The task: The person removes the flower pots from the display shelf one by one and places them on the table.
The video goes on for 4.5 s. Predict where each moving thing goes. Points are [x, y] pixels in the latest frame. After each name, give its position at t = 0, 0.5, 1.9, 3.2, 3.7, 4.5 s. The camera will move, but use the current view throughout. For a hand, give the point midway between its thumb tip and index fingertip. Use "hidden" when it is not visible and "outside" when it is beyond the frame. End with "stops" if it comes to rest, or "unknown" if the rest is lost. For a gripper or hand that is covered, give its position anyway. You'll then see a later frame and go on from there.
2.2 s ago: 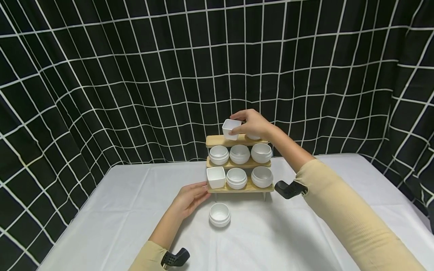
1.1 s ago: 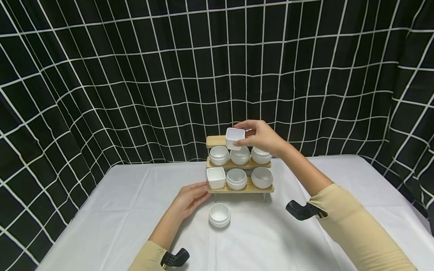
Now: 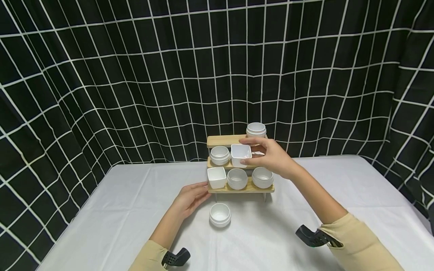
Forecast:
white square flower pot: [241, 155] [245, 166] [248, 194] [247, 207] [246, 211] [245, 215]
right hand: [249, 151] [251, 161] [254, 186] [253, 199] [253, 203] [252, 207]

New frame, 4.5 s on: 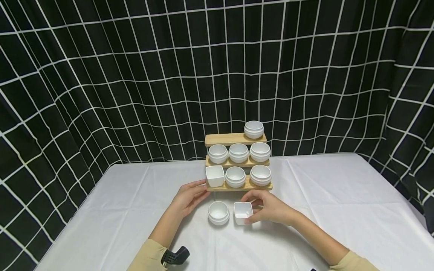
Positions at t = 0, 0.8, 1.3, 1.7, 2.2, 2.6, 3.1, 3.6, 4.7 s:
right hand: [251, 205] [250, 205] [251, 201] [254, 196] [261, 186] [264, 177] [266, 170] [267, 163] [268, 139]

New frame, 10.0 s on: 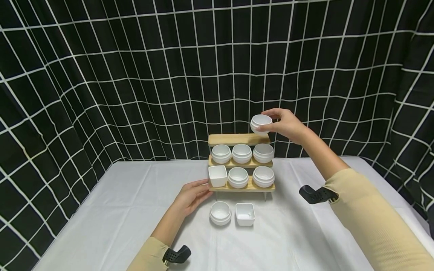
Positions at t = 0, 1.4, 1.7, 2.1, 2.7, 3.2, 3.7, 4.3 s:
white round flower pot: [261, 124] [267, 141] [267, 147] [268, 155] [272, 171] [275, 183] [276, 190] [274, 197]
right hand: [265, 123] [270, 139] [270, 145] [271, 152] [275, 167] [277, 178] [277, 183] [276, 189]

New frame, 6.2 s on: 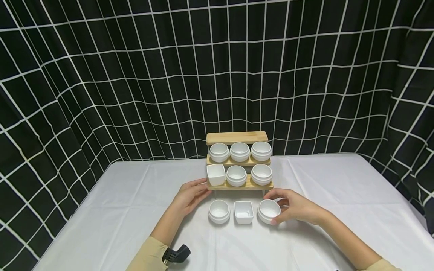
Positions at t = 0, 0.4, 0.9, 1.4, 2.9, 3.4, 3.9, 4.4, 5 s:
right hand: [272, 204] [272, 204] [273, 203] [274, 200] [275, 184] [273, 177] [268, 169] [261, 161] [252, 152]

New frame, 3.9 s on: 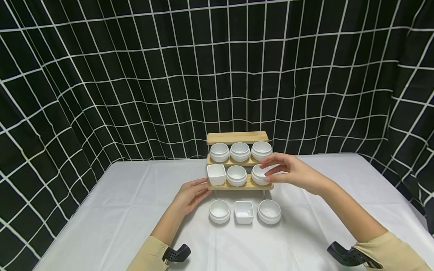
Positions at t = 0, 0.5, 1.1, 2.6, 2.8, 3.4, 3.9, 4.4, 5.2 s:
right hand: [269, 168] [261, 161] [253, 152] [233, 143] [231, 143] [225, 145] [225, 146] stops

